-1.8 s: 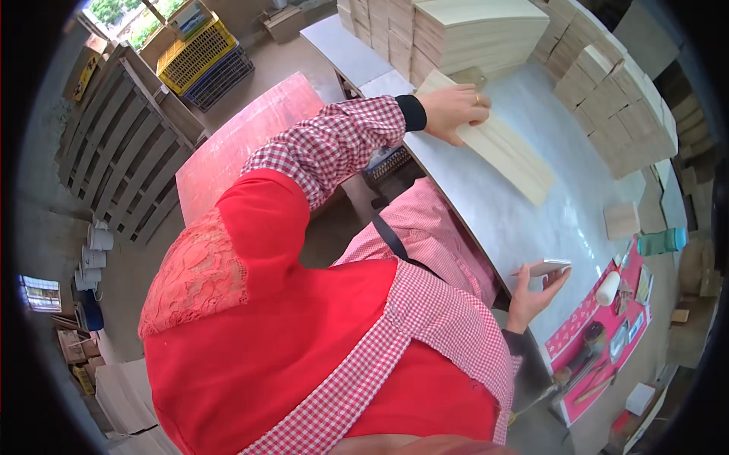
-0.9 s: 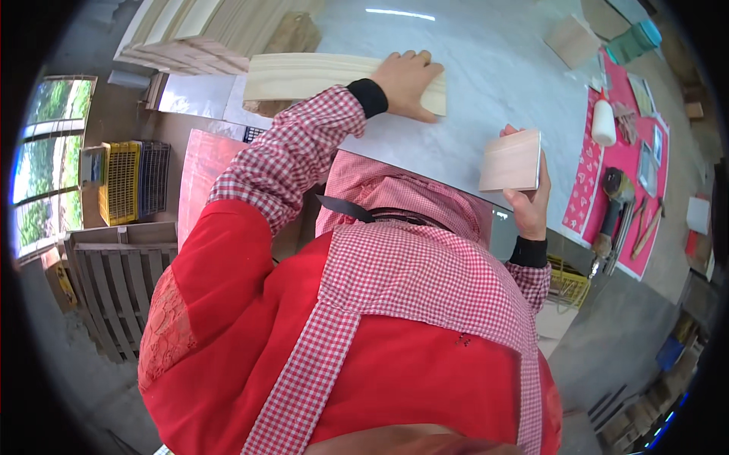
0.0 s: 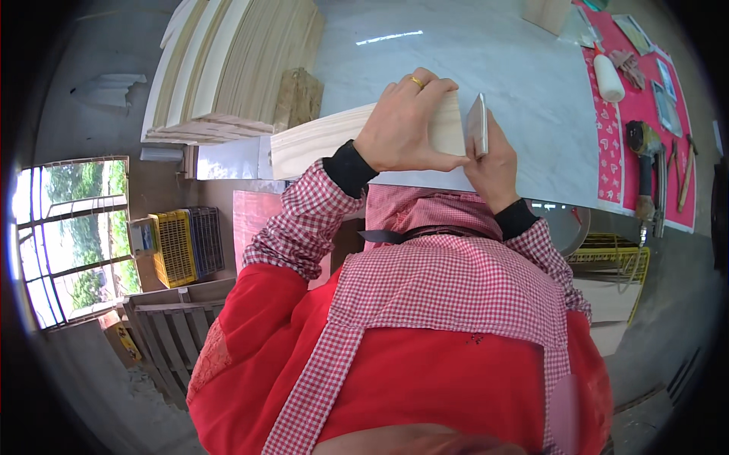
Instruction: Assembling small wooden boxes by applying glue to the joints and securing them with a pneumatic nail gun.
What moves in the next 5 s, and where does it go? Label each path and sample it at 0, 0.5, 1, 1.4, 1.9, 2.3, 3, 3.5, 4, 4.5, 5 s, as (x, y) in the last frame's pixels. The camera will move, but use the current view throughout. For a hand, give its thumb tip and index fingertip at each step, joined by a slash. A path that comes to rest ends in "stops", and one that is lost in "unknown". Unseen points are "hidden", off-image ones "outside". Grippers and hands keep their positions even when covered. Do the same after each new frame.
long pale wooden plank: (355, 130) (363, 119) stops
left hand: (455, 155)/(453, 88) (462, 154)/(465, 90) (462, 154)/(468, 92) (461, 155)/(467, 91) (460, 156)/(465, 92) (459, 155)/(464, 90) (460, 156)/(461, 91) (459, 150)/(461, 86) (456, 153)/(461, 90) (451, 157)/(457, 93) (451, 159)/(456, 94)
right hand: (468, 141)/(482, 107) (458, 145)/(478, 104) (458, 146)/(477, 105) (459, 145)/(476, 104) (459, 147)/(476, 105) (475, 171)/(470, 124) (464, 162)/(475, 143) (468, 158)/(474, 143) (488, 127)/(484, 107) (463, 97)/(441, 104) (460, 99)/(440, 108)

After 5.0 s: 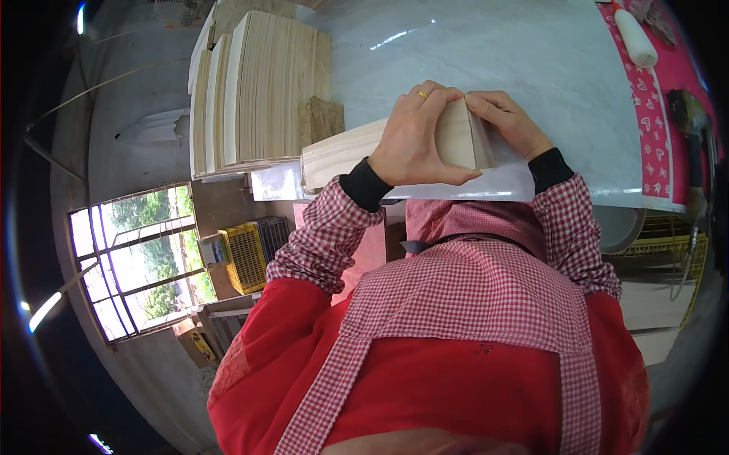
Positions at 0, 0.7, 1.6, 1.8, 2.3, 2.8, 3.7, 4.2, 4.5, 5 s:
long pale wooden plank: (371, 142) (373, 142) (371, 143) (373, 142) (370, 145) (377, 140) (401, 126) (401, 131) (400, 135) (395, 144)
pneumatic nail gun: (690, 129) (690, 129) (690, 129) (690, 129) (689, 125) (693, 118) (533, 166) (529, 165) (509, 174) (457, 155)
left hand: (467, 169)/(459, 98) (467, 167)/(461, 97) (468, 170)/(458, 98) (475, 166)/(464, 94) (470, 161)/(456, 96) (473, 156)/(462, 93) (499, 151)/(482, 93) (498, 157)/(480, 99) (495, 157)/(467, 100) (490, 182)/(460, 121)
right hand: (467, 101)/(453, 111) (476, 150)/(463, 94) (478, 179)/(472, 111) (482, 203)/(478, 144) (674, 147)/(696, 143) (686, 147)/(700, 135) (577, 191)/(574, 135) (586, 191)/(576, 133) (574, 201)/(570, 136) (541, 157)/(539, 99)

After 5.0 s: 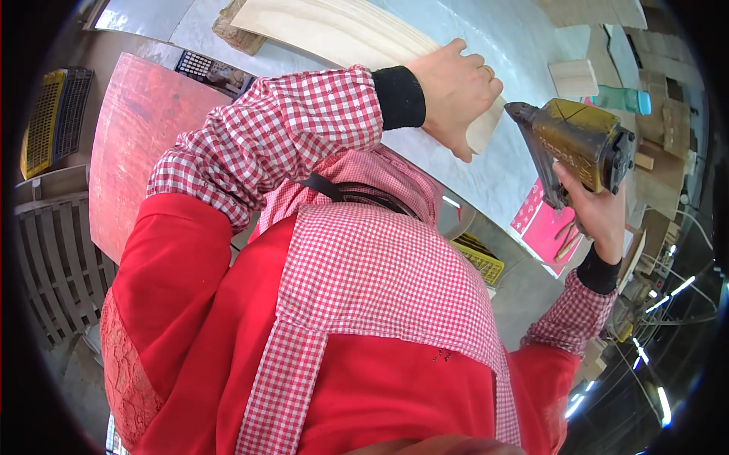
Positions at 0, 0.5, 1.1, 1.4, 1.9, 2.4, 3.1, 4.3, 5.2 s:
long pale wooden plank: (370, 41) (368, 51) (410, 72) (562, 49) (431, 104) (428, 112) (424, 70) (443, 61) (439, 62)
small square wooden panel: hidden hidden hidden hidden (571, 81) (562, 113) (494, 159) hidden (499, 145)
pneumatic nail gun: (573, 146) (572, 153) (566, 211) (555, 214) (573, 225) stops
left hand: (461, 143)/(478, 87) (458, 156)/(476, 99) (462, 79)/(444, 54) (585, 24)/(566, 22) (378, 87)/(382, 86) (410, 189)/(413, 176) (479, 171)/(519, 131) (490, 163)/(527, 120) (484, 161)/(523, 121)
right hand: (557, 168)/(571, 144) (560, 170)/(567, 148) (549, 235)/(571, 217) (534, 231)/(555, 225) (556, 71)/(585, 102) (548, 111)/(560, 123) (480, 162)/(508, 150) unknown

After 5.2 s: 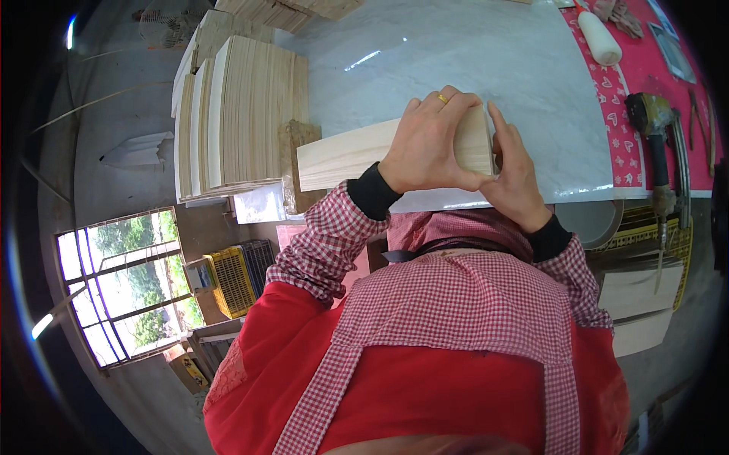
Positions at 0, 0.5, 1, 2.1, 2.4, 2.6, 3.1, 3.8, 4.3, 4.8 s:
long pale wooden plank: (379, 146) (382, 144) (380, 144) (377, 146) (371, 142) (373, 142) (372, 149) (357, 166) (347, 185) (337, 179)
small square wooden panel: hidden hidden hidden hidden (306, 203) (307, 203) (309, 205) (301, 216) (294, 230) (290, 222)
small square wooden panel: (492, 141) (494, 145) (488, 156) (433, 193) (426, 198) (429, 195) (434, 199) (419, 217) (407, 234) (399, 226)
pneumatic nail gun: (655, 134) (655, 134) (655, 134) (653, 125) (658, 120) (596, 144) (470, 202) (396, 217) (369, 232) (418, 180)
left hand: (480, 174)/(475, 104) (483, 172)/(476, 103) (482, 172)/(474, 103) (494, 159)/(482, 93) (501, 155)/(490, 92) (503, 153)/(488, 93) (503, 157)/(487, 98) (500, 171)/(473, 112) (494, 189)/(466, 129) (490, 172)/(455, 112)
right hand: (479, 163)/(491, 103) (490, 201)/(498, 156) (487, 205)/(494, 165) (656, 143)/(670, 130) (664, 144)/(675, 127) (633, 162)/(643, 130) (584, 194)/(583, 139) (564, 166)/(562, 116) (556, 156)/(555, 95) (596, 124)/(595, 71)

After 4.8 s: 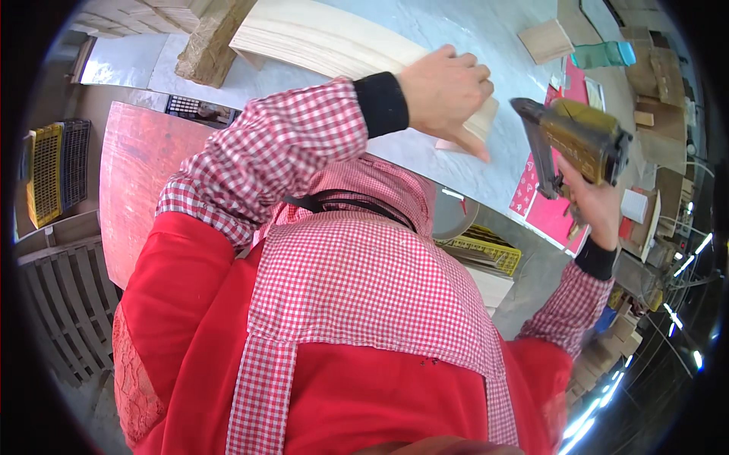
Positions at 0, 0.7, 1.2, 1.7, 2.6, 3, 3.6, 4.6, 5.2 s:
long pale wooden plank: (364, 50) (414, 105) (398, 120) (412, 108) (404, 112) stops
small square wooden panel: (251, 59) (331, 43) (307, 62) (314, 60) (313, 53) stops
small square wooden panel: (451, 144) (559, 172) (532, 185) (528, 173) (532, 165) stops
pneumatic nail gun: (578, 142) (583, 207) (579, 213) stops
white glue bottle with red nozzle: (551, 113) (551, 113) (579, 128) (619, 175) (417, 108) (425, 87) (433, 52) (581, 235) (579, 217)
left hand: (471, 142)/(470, 83) (432, 151)/(447, 136) (440, 164)/(454, 117) (449, 164)/(466, 134) (430, 164)/(426, 126) (430, 167)/(429, 123) (429, 165)/(431, 114) (398, 131)/(416, 88) unknown
right hand: (561, 162)/(573, 139) (567, 214)/(588, 204) (566, 124)/(583, 135) (619, 179)/(611, 169) (407, 131)/(465, 73) (410, 110)/(466, 52) (417, 71)/(472, 23) (591, 246)/(604, 222) (577, 219)/(597, 203)

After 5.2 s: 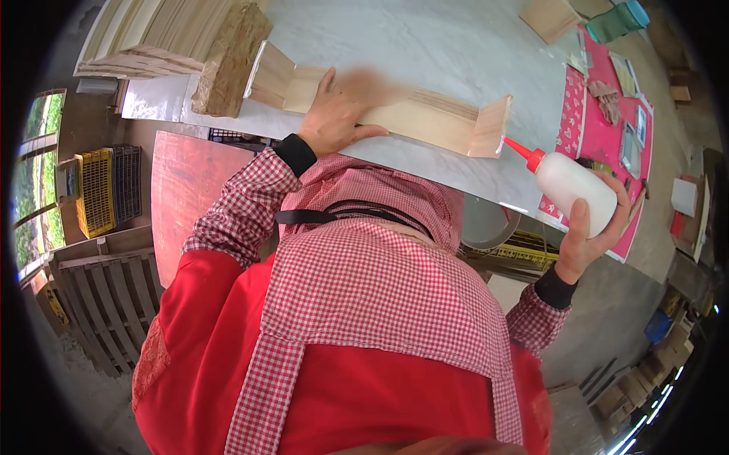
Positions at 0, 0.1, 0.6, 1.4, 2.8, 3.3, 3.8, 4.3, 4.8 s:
white glue bottle with red nozzle: (574, 191) (573, 177) (573, 168) (580, 104) hidden (585, 91) stops
long pale wooden plank: hidden hidden hidden hidden outside (435, 12) (448, 23) (469, 17) (447, 32)
right hand: (579, 197)/(607, 175) (577, 182)/(606, 163) (579, 171)/(608, 152) (574, 106)/(586, 117) (562, 31)/(575, 7) (546, 106)/(550, 86) (545, 128)/(553, 114) (555, 143)/(565, 132) (534, 160)/(533, 146)

